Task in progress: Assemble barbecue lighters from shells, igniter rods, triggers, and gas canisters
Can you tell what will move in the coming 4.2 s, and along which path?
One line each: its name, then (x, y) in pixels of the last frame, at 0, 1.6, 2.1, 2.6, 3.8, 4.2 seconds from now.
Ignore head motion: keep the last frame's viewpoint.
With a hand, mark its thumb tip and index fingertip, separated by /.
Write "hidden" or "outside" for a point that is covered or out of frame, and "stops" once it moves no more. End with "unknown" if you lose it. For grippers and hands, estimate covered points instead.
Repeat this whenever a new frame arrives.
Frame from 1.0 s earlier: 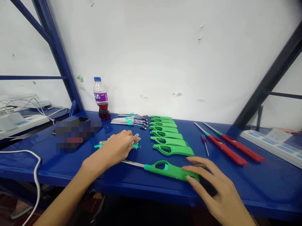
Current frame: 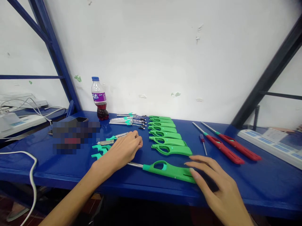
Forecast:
small screwdriver: (203, 143) hidden (200, 152) (201, 154) (202, 153) (203, 154)
tiny screw: hidden hidden (173, 164) (174, 166) (177, 167) (179, 169)
left hand: (137, 143)/(138, 149) (164, 157)/(169, 157) (168, 164)/(174, 167) (172, 168)/(178, 169) (175, 169)/(182, 160) (178, 171)/(184, 159)

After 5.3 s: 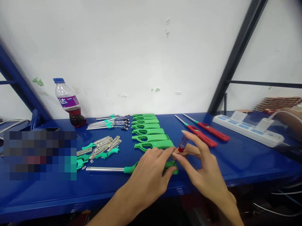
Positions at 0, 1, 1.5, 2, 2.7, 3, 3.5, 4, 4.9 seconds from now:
green barbecue lighter: (138, 168) (125, 178) stops
small screwdriver: (181, 149) (164, 145) (167, 145) (167, 148) (167, 149) (168, 149) (166, 149) (164, 147) (166, 149)
left hand: (173, 168)/(176, 151) (151, 173)/(158, 164) stops
right hand: (177, 154)/(181, 131) (167, 140)/(160, 126) (166, 144)/(163, 132) (170, 144)/(163, 134) (171, 144)/(165, 132) (166, 146)/(165, 136) (166, 148)/(162, 135) (166, 147)/(160, 132) (169, 146)/(163, 133)

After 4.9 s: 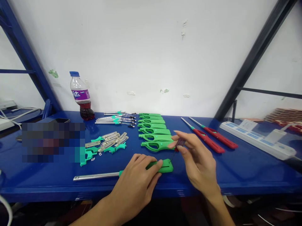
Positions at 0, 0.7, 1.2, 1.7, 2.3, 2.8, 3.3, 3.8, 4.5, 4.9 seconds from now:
right hand: (178, 146)/(175, 133) (173, 147)/(173, 136) (174, 147)/(174, 135) (175, 147)/(174, 136) (178, 145)/(174, 136) (175, 146)/(173, 139) (175, 146)/(174, 141) (176, 148)/(173, 139) stops

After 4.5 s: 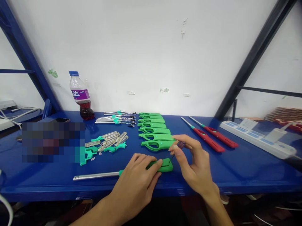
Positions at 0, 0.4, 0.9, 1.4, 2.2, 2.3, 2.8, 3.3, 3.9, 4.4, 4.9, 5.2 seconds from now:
green barbecue lighter: (132, 171) (131, 172) (131, 171) (131, 171) (200, 130) (204, 130) (198, 136) stops
small screwdriver: (177, 149) (176, 150) (194, 152) (179, 156) (177, 156) stops
green shell cover half: (160, 144) (160, 144) (160, 144) (160, 144) (160, 144) (160, 144) (160, 144) (160, 144) (161, 145) (153, 160) (158, 156) (189, 142)
green shell base half: (160, 148) (160, 148) (160, 148) (160, 148) (160, 148) (160, 148) (160, 148) (160, 148) (161, 148) (153, 164) (147, 172) (147, 172)
metal igniter rod with teal collar: hidden hidden hidden hidden hidden hidden hidden (115, 122) (115, 123) (111, 119) (107, 145) (103, 172)
left hand: (157, 170)/(165, 162) (158, 171)/(165, 162) (158, 171)/(165, 163) (156, 170)/(165, 162) (140, 164)/(153, 158) (138, 154)/(147, 146) (117, 122)/(116, 116) (118, 124)/(118, 119) (116, 126)/(117, 121) (109, 117)/(112, 113) unknown
right hand: (174, 148)/(172, 138) (177, 148)/(172, 137) (195, 150)/(202, 146) (178, 157)/(178, 156) (221, 152)/(224, 142) (227, 148)/(231, 140) (207, 147)/(211, 143) (172, 148)/(168, 143) (170, 148)/(170, 146) (166, 164)/(165, 155) (173, 162)/(170, 153) (193, 147)/(195, 144)

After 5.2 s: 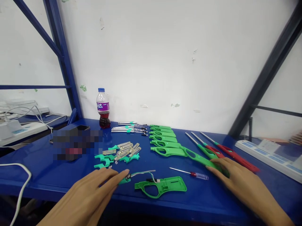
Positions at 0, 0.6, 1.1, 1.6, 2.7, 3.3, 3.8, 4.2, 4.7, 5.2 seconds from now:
metal igniter rod with teal collar: (124, 180) (130, 182) (134, 183) (134, 185) (132, 186) (132, 186) (132, 186) (133, 182) stops
teal plastic trigger: hidden hidden hidden hidden (126, 159) (126, 159) (126, 159) (126, 159) (126, 159) (140, 166)
left hand: (112, 185)/(129, 172) (117, 185)/(138, 171) (118, 186)/(142, 173) (123, 190)/(140, 175) (127, 187)/(142, 180) (126, 188)/(144, 178) (123, 185)/(142, 180) (129, 180)/(139, 174) (125, 156)/(127, 157) (131, 164)/(137, 163)
right hand: (208, 166)/(210, 162) (167, 199)/(167, 185) (165, 196)/(165, 183) (169, 188)/(168, 183) (167, 191)/(165, 193) (167, 190)/(166, 192) (168, 190)/(165, 192) (168, 187)/(166, 190) (168, 184)/(167, 188) (169, 184)/(168, 188)

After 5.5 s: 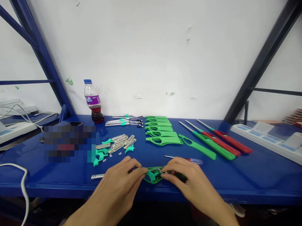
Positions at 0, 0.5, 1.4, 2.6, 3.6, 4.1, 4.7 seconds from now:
green shell base half: (159, 174) (160, 174) (161, 175) (163, 177) stops
teal plastic trigger: (152, 175) (153, 175) (156, 173) (158, 175) stops
left hand: (141, 172)/(151, 173) (142, 173)/(148, 179) (145, 170)/(153, 170) (146, 170)/(157, 172) (148, 171)/(158, 171) (149, 170)/(157, 173) (148, 171)/(157, 173)
right hand: (162, 174)/(160, 176) (164, 171)/(162, 175) (163, 175)/(163, 177) (165, 176)/(166, 180) (166, 169)/(166, 165) (167, 170)/(170, 175) (171, 172)/(173, 181)

